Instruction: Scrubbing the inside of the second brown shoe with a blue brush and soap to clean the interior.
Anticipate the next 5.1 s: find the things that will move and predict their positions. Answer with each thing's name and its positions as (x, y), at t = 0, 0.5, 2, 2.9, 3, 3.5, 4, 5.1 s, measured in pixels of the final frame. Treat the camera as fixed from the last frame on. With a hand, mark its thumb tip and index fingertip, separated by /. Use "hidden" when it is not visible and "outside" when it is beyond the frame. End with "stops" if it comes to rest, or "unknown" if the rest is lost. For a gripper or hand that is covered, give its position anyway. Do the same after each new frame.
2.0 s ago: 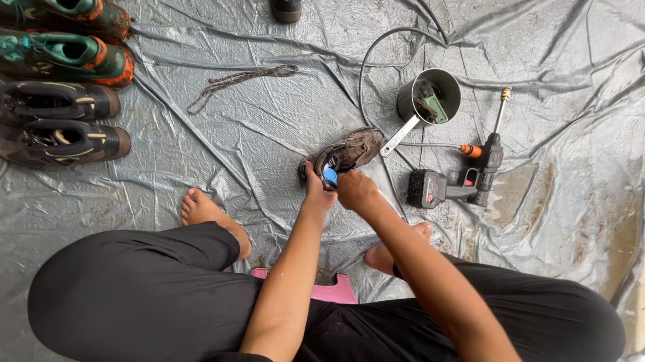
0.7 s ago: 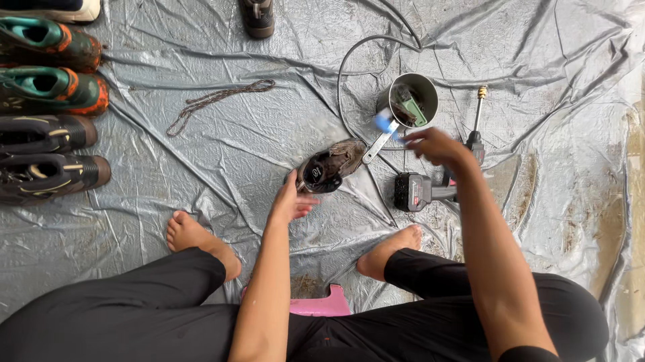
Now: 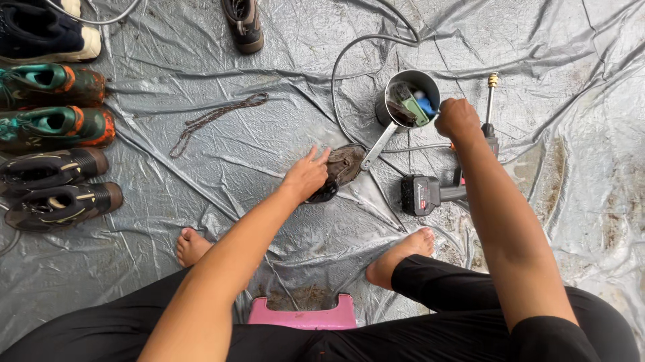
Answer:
brown hiking shoe: (335, 172) (327, 178) (295, 167) (305, 184) stops
blue brush: (428, 109) (436, 107) (306, 175) (316, 182) (319, 178) (323, 181) (324, 177) (315, 178)
left hand: (321, 177)/(321, 174) (322, 163)/(324, 160) (265, 156)/(256, 153) (302, 213)/(276, 180) stops
right hand: (445, 119)/(445, 116) (450, 124)/(446, 115) (324, 183)/(324, 180) (314, 184)/(326, 174) (322, 181)/(334, 170) (326, 180)/(341, 170) (333, 168)/(352, 159) (310, 186)/(320, 177)

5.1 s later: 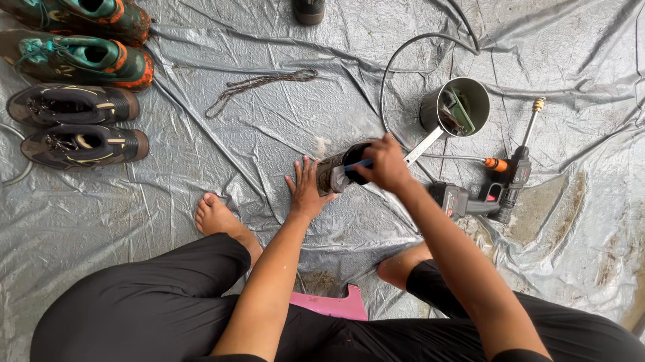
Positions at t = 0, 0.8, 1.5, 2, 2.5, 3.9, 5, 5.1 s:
blue brush: (358, 165) (368, 152) (361, 170) (365, 161) (360, 171) (373, 156) (375, 150) (371, 160)
right hand: (351, 172)/(363, 165) (375, 145)/(394, 143) (374, 165)/(394, 156) (377, 148)/(396, 143) (357, 175)/(368, 167) (369, 158)/(382, 154) (380, 151)/(391, 147) (371, 165)/(379, 160)

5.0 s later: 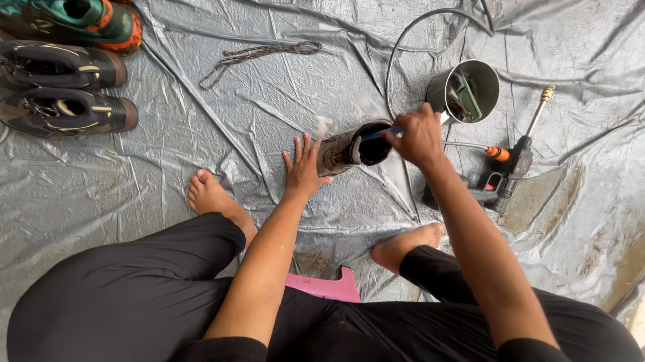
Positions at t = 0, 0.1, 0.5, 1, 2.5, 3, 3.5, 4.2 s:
brown hiking shoe: (350, 149) (350, 151) (345, 153) (351, 151) (355, 149) (350, 151) (351, 150) (370, 155)
blue brush: (381, 134) (376, 144) (366, 151) (380, 147) (389, 136) (375, 144) (367, 158) (398, 159)
left hand: (330, 180)/(318, 139) (331, 180)/(320, 140) (332, 180)/(320, 139) (330, 180)/(319, 139) (333, 180)/(322, 140) (332, 178)/(322, 139) (333, 180)/(322, 139) (368, 162)/(372, 156)
right hand: (386, 136)/(398, 132) (375, 150)/(385, 145) (358, 158)/(369, 153) (384, 148)/(395, 146) (392, 137)/(404, 137) (371, 147)/(381, 142) (360, 161)/(368, 158) (410, 160)/(419, 154)

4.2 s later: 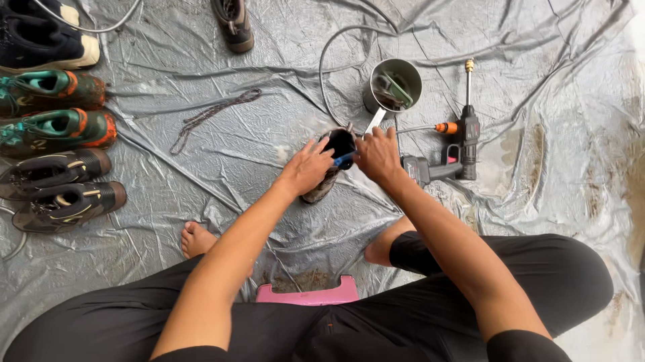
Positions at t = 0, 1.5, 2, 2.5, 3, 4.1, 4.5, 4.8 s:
brown hiking shoe: (329, 164) (300, 153) (302, 153) (302, 154) (302, 159) (302, 159) (292, 156) (290, 151)
blue brush: (345, 158) (305, 153) (305, 159) (401, 95) (405, 83) (352, 128) (300, 154) (299, 159)
metal saucepan: (393, 86) (393, 86) (393, 86) (393, 86) (392, 91) (378, 83) stops
left hand: (326, 170)/(328, 163) (317, 210)/(316, 179) (295, 150)/(284, 156) (280, 146)/(272, 142) (381, 133)/(366, 136) (302, 114)/(288, 105) (303, 171)/(270, 159) (281, 140)/(269, 132)
right hand: (355, 155)/(361, 148) (313, 165)/(314, 163) (313, 175)/(313, 175) (417, 117)/(418, 109) (418, 94)/(417, 91) (379, 143)/(373, 139) (309, 159)/(308, 157) (308, 170)/(306, 167)

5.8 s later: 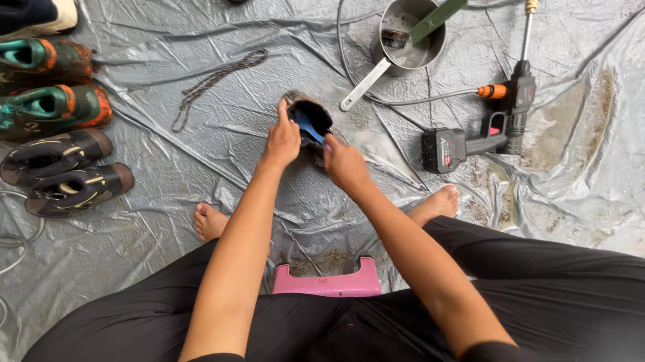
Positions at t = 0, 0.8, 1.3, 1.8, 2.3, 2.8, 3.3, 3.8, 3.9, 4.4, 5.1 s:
blue brush: (310, 130) (319, 128) (325, 149) (307, 126) (323, 147) (318, 126) (314, 131) (310, 124) (308, 132) (313, 124) (308, 124)
right hand: (326, 149)/(325, 146) (328, 144)/(327, 139) (344, 166)/(342, 162) (319, 139)/(317, 136) (341, 161)/(341, 154) (330, 134)/(330, 131) (335, 146)/(334, 140) (318, 137)/(317, 133) (322, 146)/(323, 144) (324, 135)/(323, 132) (317, 138)/(316, 133)

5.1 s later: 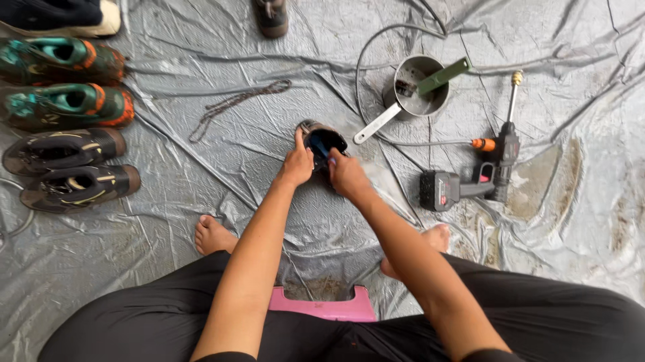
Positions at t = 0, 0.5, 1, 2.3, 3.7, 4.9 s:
blue brush: (324, 150) (328, 161) (330, 149) (355, 203) (336, 177) (429, 100)
left hand: (307, 149)/(300, 129) (307, 148)/(300, 128) (307, 149)/(301, 130) (345, 176)/(350, 178) (338, 183)/(340, 181) (334, 171)/(355, 175)
right hand: (330, 164)/(330, 159) (344, 174)/(344, 172) (338, 156)/(337, 155) (373, 222)/(371, 217) (346, 198)/(346, 192) (444, 102)/(451, 98)

